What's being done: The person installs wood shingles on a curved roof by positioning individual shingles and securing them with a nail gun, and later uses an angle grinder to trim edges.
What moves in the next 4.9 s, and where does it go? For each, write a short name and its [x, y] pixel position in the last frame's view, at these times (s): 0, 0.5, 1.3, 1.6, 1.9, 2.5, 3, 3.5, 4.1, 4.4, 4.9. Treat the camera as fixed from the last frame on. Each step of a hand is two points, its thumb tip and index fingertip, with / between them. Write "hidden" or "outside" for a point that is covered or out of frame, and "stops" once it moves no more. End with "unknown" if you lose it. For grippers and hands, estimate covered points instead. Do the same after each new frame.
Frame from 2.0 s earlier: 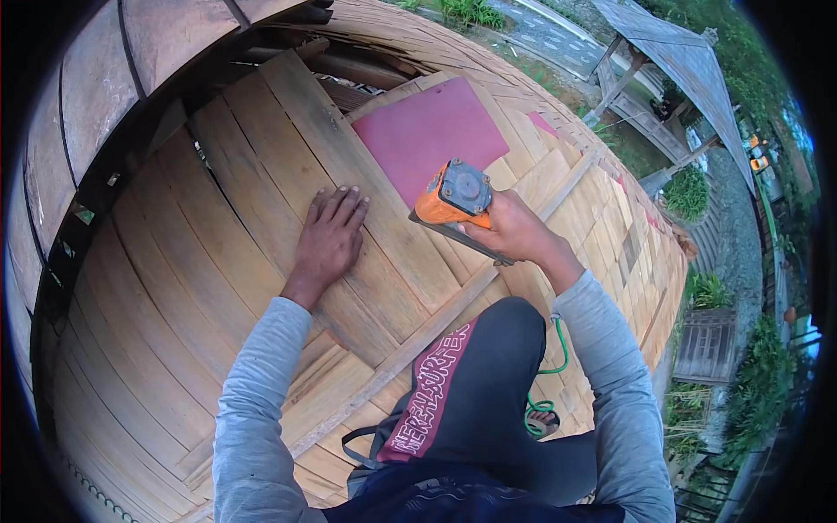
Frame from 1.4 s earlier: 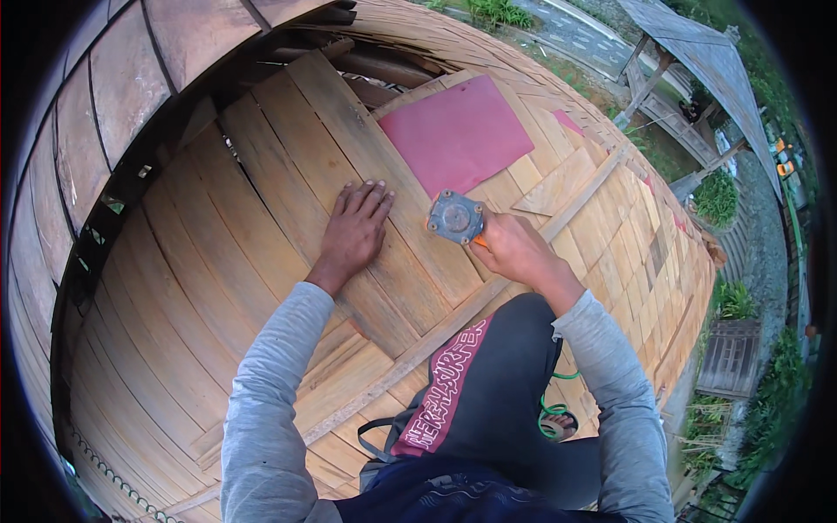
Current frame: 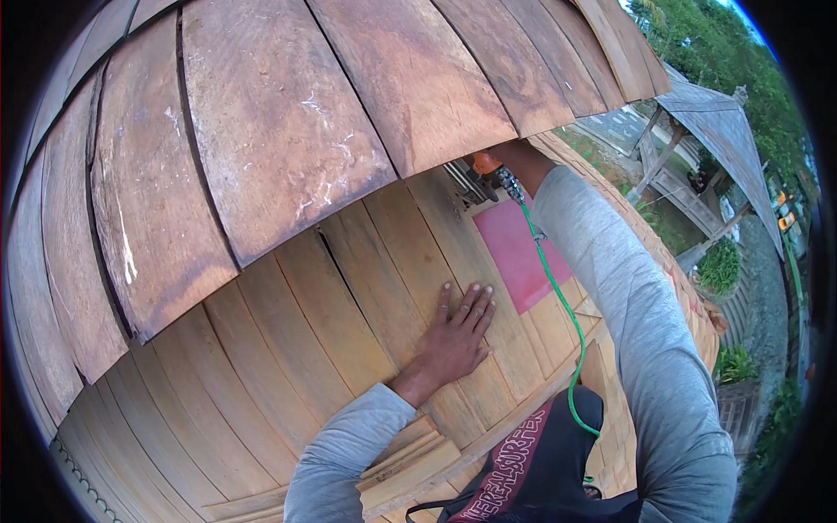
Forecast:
orange nail gun: [481, 167] [516, 160] [678, 424] [667, 417] [663, 422] [665, 426] [662, 432] [652, 430] [652, 430] [667, 413] [675, 327]
long wooden shingle: [405, 464] [405, 464] [405, 464] [405, 464] [353, 482] [344, 455] [486, 255] [501, 262] [493, 249] [502, 250] [510, 250]
left hand: [491, 345]/[491, 299] [492, 343]/[496, 295] [366, 408]/[354, 397] [283, 456]/[282, 450] [272, 444]/[266, 437] [245, 418]/[236, 402] [522, 237]/[496, 234] [530, 257]/[518, 247] [535, 260]/[525, 247] [544, 255]/[535, 244] [548, 356]/[552, 308]
right hand: [414, 131]/[417, 125] [531, 188]/[535, 166] [671, 432]/[677, 422] [660, 429]/[668, 420] [662, 429]/[664, 421] [660, 433]/[666, 424] [655, 439]/[661, 433] [646, 438]/[650, 432] [646, 437]/[651, 430] [660, 420]/[664, 413] [666, 339]/[668, 328]

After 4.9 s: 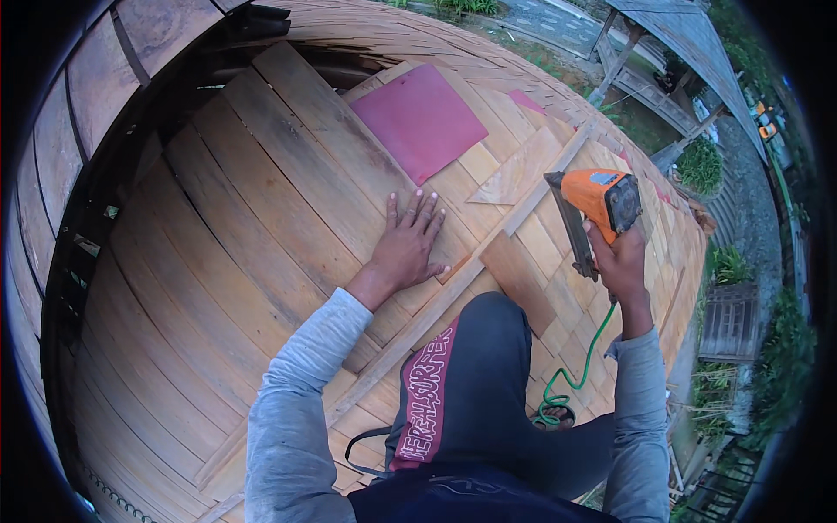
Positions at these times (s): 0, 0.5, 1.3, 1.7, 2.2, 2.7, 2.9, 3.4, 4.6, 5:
orange nail gun: [599, 209] [454, 185] [433, 179] [412, 183] [374, 70] [332, 60] [335, 68] [342, 65] [656, 367] [660, 367]
left hand: [447, 263]/[439, 208] [440, 313]/[427, 242] [433, 322]/[434, 262] [337, 263]/[312, 274] [306, 251]/[289, 265] [309, 257]/[290, 270] [314, 255]/[293, 269] [311, 254]/[291, 270] [609, 483]/[623, 431] unknown
right hand: [589, 226]/[591, 211] [456, 207]/[453, 182] [450, 205]/[454, 180] [428, 210]/[428, 191] [368, 85]/[382, 75] [307, 33]/[314, 30] [307, 41]/[314, 35] [302, 50]/[308, 42] [646, 365]/[654, 370] [655, 361]/[653, 366]

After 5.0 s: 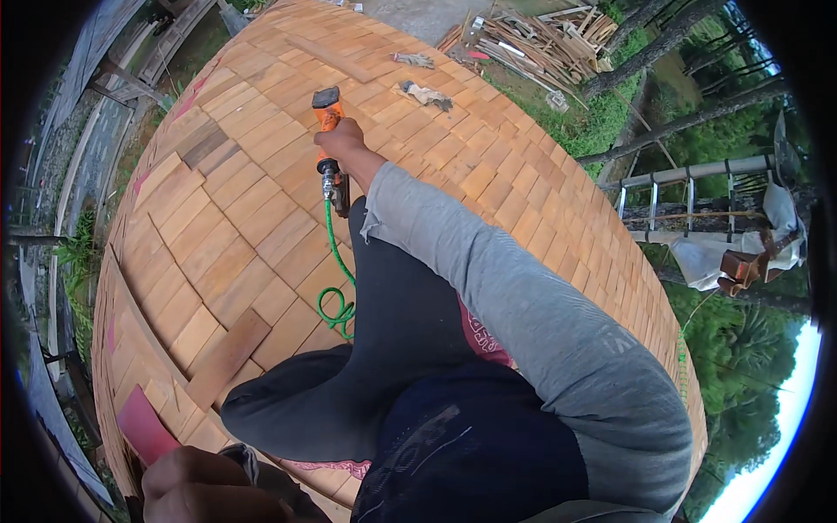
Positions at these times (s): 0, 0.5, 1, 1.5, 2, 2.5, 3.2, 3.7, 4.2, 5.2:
orange nail gun: [330, 124] [339, 132] [332, 144] [322, 154] [305, 162] [318, 156] [295, 153] [382, 157] [392, 119] [98, 301]
right hand: [315, 139]/[330, 134] [328, 140]/[333, 140] [330, 155]/[334, 156] [322, 161]/[328, 161] [309, 177]/[313, 169] [321, 162]/[319, 159] [295, 184]/[291, 163] [376, 177]/[374, 161] [401, 144]/[392, 133] [113, 292]/[110, 295]

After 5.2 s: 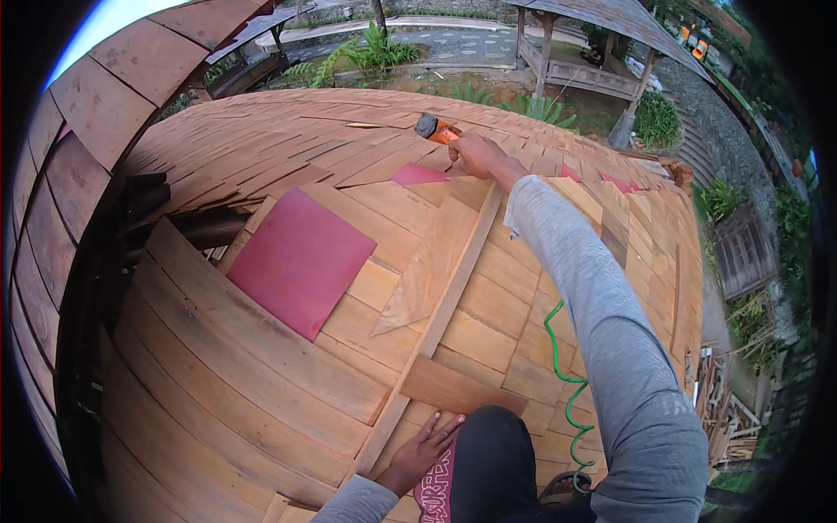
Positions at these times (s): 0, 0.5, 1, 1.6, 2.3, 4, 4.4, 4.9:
orange nail gun: [447, 136] [418, 144] [457, 156] stops
green coiled air hose: [572, 382] [572, 382] [572, 382] [523, 369] [530, 381] outside outside [609, 417]
left hand: [441, 456]/[468, 431] [447, 450]/[471, 427] [454, 436]/[473, 413] [443, 465]/[467, 439] [456, 469]/[478, 443] [472, 409]/[482, 384] [462, 420]/[466, 397] [373, 434]/[377, 411]
right hand: [464, 163]/[458, 156] [431, 163]/[420, 154] [529, 310]/[532, 274] [528, 467]/[534, 441] [560, 461]/[563, 445] outside outside [640, 422]/[628, 426]

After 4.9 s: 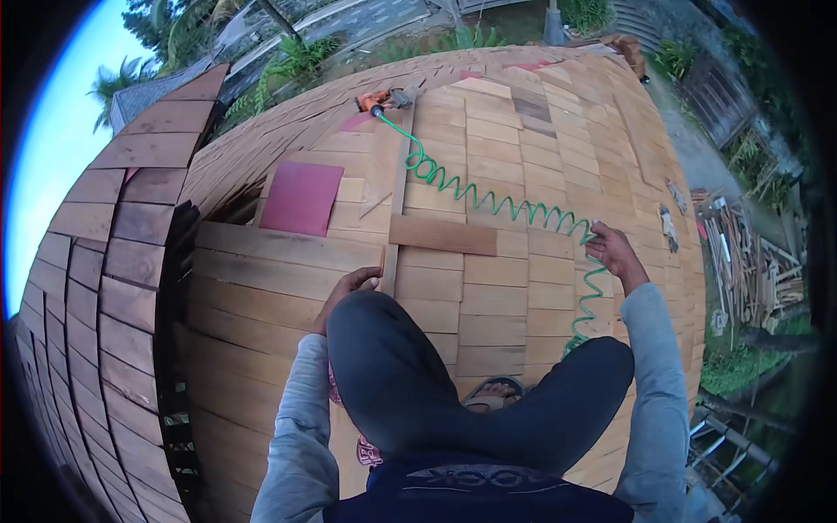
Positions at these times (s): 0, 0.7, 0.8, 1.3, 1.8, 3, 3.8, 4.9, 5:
green coiled air hose: [549, 218] [495, 248] stops
blue angle grinder with saw blade: hidden hidden hidden hidden hidden hidden [285, 381] [596, 312] [594, 316]
left hand: [374, 284]/[377, 276] [242, 465]/[243, 461] [242, 461]/[243, 457] [189, 430]/[183, 426] [192, 374]/[189, 370] [186, 456]/[184, 447] [322, 462]/[308, 410] [370, 477]/[351, 474] [371, 476]/[350, 472]
right hand: [593, 221]/[589, 231] [536, 295]/[533, 283] [544, 293]/[540, 281] [572, 270]/[573, 259] [623, 315]/[629, 305] [574, 286]/[580, 261] [349, 432]/[334, 384] [606, 319]/[576, 293] [602, 326]/[575, 298]

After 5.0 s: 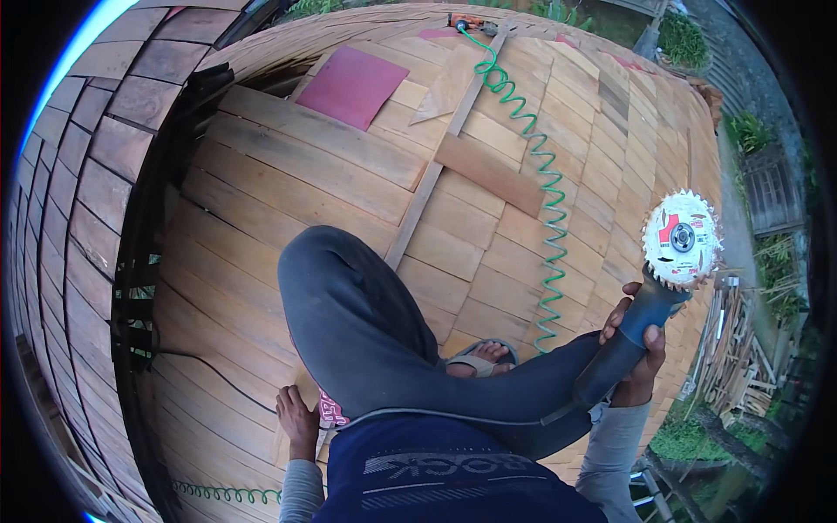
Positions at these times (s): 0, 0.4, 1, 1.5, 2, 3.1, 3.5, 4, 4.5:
long wooden shingle: [301, 405] [296, 409] [217, 254] [330, 139] [399, 85] [327, 100] [339, 108] stops
left hand: [317, 399]/[296, 387] [313, 397]/[296, 393] [233, 287]/[208, 280] [324, 58]/[333, 79] [418, 51]/[392, 63] [342, 79]/[328, 86] [349, 85]/[337, 91] [425, 103]/[413, 80] [441, 98]/[434, 78]
right hand: [656, 325]/[630, 284] [650, 331]/[627, 293] [663, 337]/[637, 298] [661, 326]/[641, 299] [665, 315]/[647, 296] [651, 305]/[644, 299] stops

